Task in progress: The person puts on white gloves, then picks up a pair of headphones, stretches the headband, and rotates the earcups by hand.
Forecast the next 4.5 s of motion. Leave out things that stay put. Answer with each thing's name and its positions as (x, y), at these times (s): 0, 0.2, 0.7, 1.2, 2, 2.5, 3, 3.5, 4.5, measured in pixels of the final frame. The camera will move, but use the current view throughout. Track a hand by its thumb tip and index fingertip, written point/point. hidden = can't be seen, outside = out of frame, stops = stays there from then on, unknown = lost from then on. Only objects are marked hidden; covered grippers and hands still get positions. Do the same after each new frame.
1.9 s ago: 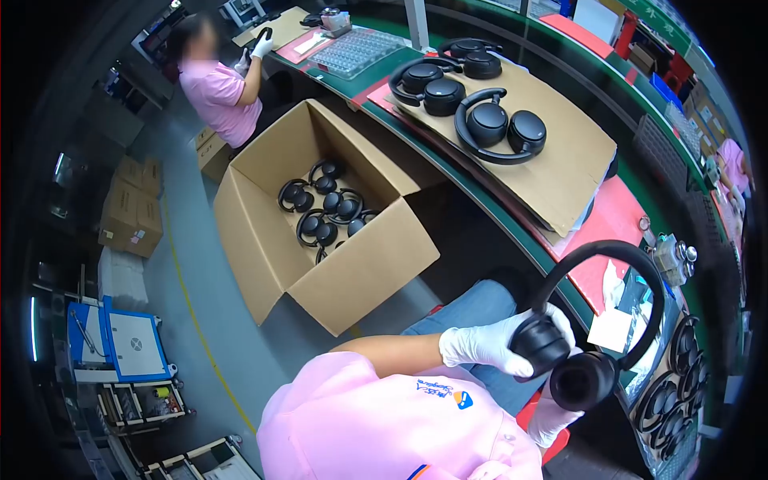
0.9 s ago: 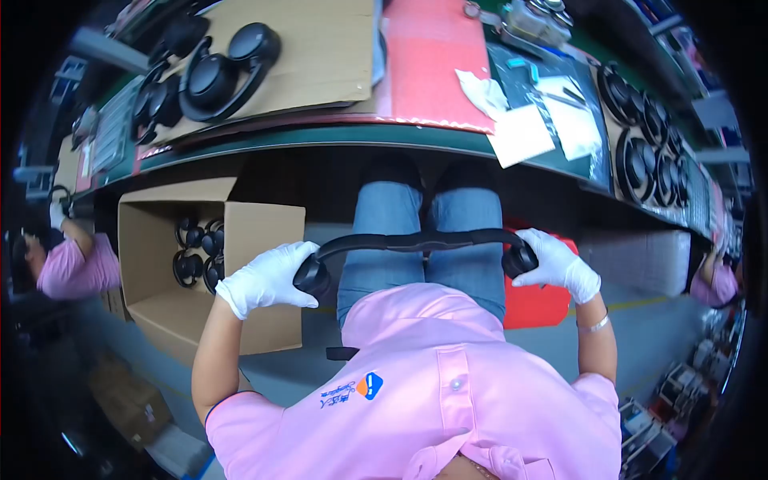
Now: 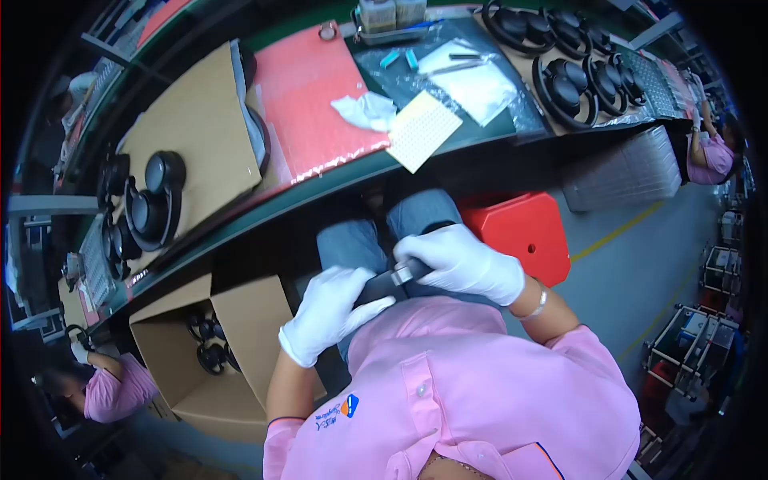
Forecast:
black over-ear headphones: (394, 280) (398, 273) (406, 252) (393, 260) (374, 231) (378, 245) (390, 254) (379, 250) (383, 234)
left hand: (387, 309)/(375, 272) (393, 304)/(375, 281) (365, 300)/(358, 271) (390, 268)/(375, 253) (322, 238)/(292, 201) (326, 252)/(299, 206) (341, 250)/(329, 203) (329, 234)/(318, 196) (328, 253)/(337, 231)
right hand: (419, 274)/(410, 259) (421, 269)/(414, 256) (438, 224)/(436, 195) (410, 248)/(402, 236) (441, 202)/(418, 193) (442, 203)/(422, 196) (440, 199)/(422, 182) (437, 198)/(416, 188) (448, 197)/(416, 201)

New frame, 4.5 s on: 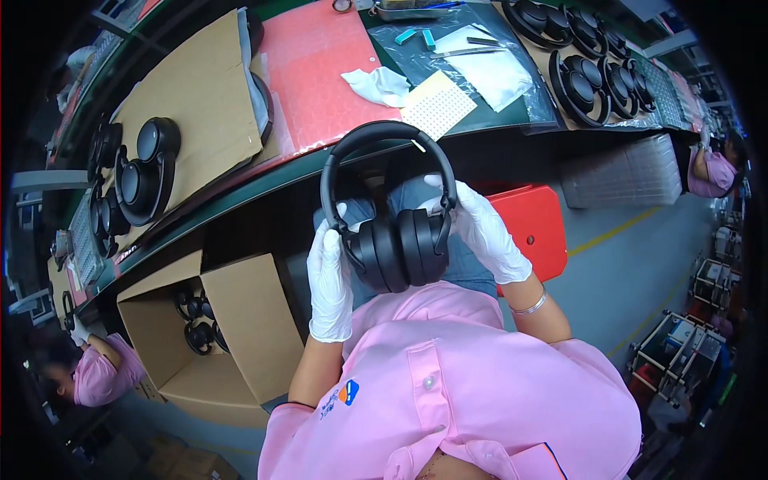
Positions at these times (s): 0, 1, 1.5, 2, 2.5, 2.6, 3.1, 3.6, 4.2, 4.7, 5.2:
black over-ear headphones: (391, 214) (402, 214) (422, 236) (449, 222) (422, 239) (416, 241) (419, 234) (419, 227) (427, 224) (410, 214) (404, 213)
left hand: (331, 230)/(341, 208) (357, 236)/(356, 211) (362, 252)/(364, 223) (397, 246)/(392, 210) (381, 248)/(356, 199) (385, 254)/(356, 194) (403, 237)/(371, 189) (383, 206)/(377, 185) (380, 234)/(370, 192) (361, 253)/(353, 189) (357, 255)/(343, 192)
right hand: (463, 179)/(427, 181) (459, 188)/(436, 205) (479, 203)/(454, 204) (509, 217)/(496, 209) (470, 218)/(455, 204) (463, 223)/(448, 207) (461, 216)/(448, 198) (461, 220)/(449, 197) (485, 190)/(461, 189) (471, 192)/(450, 187) (460, 196)/(445, 183)

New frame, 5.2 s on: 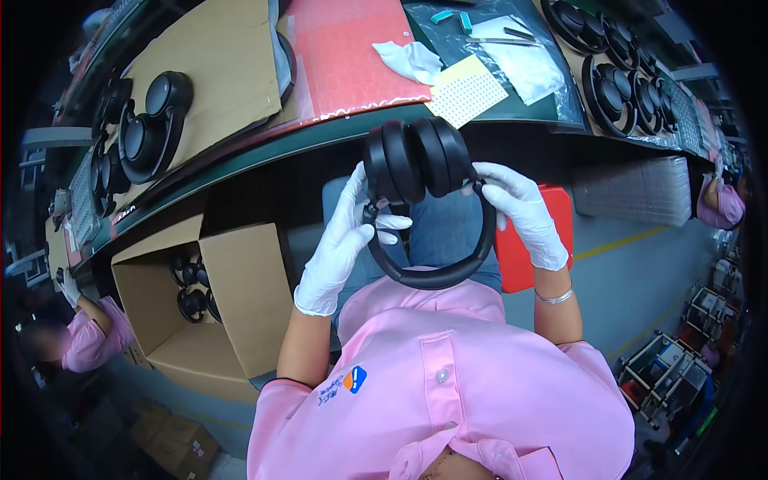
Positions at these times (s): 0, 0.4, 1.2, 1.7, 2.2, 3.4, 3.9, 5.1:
black over-ear headphones: (426, 193) (417, 211) (410, 236) (428, 218) (450, 216) (364, 216) (446, 171) (405, 218)
left hand: (372, 231)/(363, 165) (393, 241)/(379, 175) (379, 226)/(400, 263) (395, 223)/(382, 181) (372, 171)/(413, 173) (277, 218)/(296, 148) (329, 168)/(347, 125) (386, 242)/(358, 175)
right hand: (486, 183)/(470, 168) (480, 226)/(474, 188) (467, 219)/(485, 156) (487, 199)/(494, 151) (471, 188)/(485, 147) (446, 271)/(441, 216) (443, 223)/(436, 208) (449, 248)/(456, 188)

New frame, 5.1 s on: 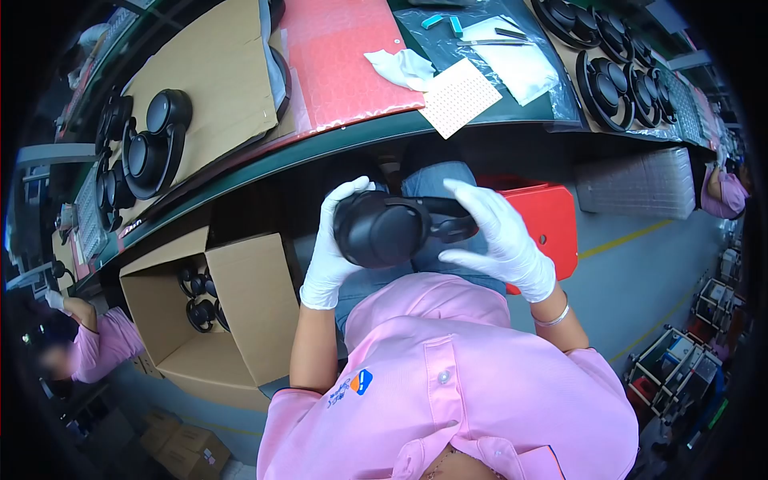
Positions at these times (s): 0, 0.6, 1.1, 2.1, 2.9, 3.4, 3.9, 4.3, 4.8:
black over-ear headphones: (402, 226) (410, 237) (413, 234) (445, 218) (458, 236) (466, 235) (465, 235) (575, 243) (554, 217)
left hand: (385, 250)/(355, 185) (392, 266)/(387, 200) (398, 268)/(382, 183) (439, 246)/(423, 167) (382, 178)/(406, 177) (424, 224)/(408, 185) (424, 230)/(401, 185) (491, 294)/(469, 184) (488, 278)/(505, 206)
right hand: (447, 253)/(449, 194) (437, 267)/(431, 227) (436, 269)/(429, 217) (470, 230)/(461, 164) (527, 169)/(499, 178) (519, 190)/(501, 181) (533, 187)/(509, 180) (634, 249)/(648, 219) (674, 199)/(666, 169)

